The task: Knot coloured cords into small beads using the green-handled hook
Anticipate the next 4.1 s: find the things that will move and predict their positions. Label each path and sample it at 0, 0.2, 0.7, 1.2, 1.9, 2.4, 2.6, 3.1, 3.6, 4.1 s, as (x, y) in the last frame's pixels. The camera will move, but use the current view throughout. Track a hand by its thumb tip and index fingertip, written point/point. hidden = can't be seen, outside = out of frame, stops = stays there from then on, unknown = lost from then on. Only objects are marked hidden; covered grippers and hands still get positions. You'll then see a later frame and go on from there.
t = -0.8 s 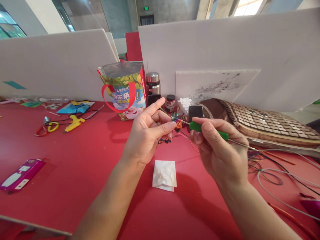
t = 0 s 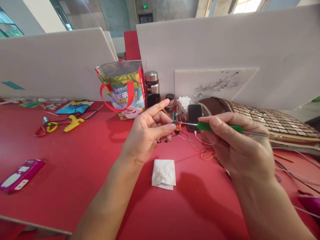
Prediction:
green-handled hook: (219, 128) (223, 127) (186, 136) (184, 134) (185, 135) (183, 135) stops
multicoloured knotted cord piece: (177, 127) (179, 130) (170, 137) (170, 133) (173, 135) stops
left hand: (183, 125)/(174, 99) (185, 128)/(179, 104) (173, 136)/(175, 120) (172, 131)/(169, 119) (173, 133)/(171, 119) (177, 131)/(169, 119) stops
right hand: (208, 117)/(207, 120) (212, 116)/(209, 122) (184, 128)/(181, 135) (184, 129)/(180, 131) (183, 130)/(180, 133) (182, 129)/(180, 131) (182, 129)/(180, 131) (182, 128)/(180, 130) (180, 131)/(179, 131) (182, 129)/(178, 129)

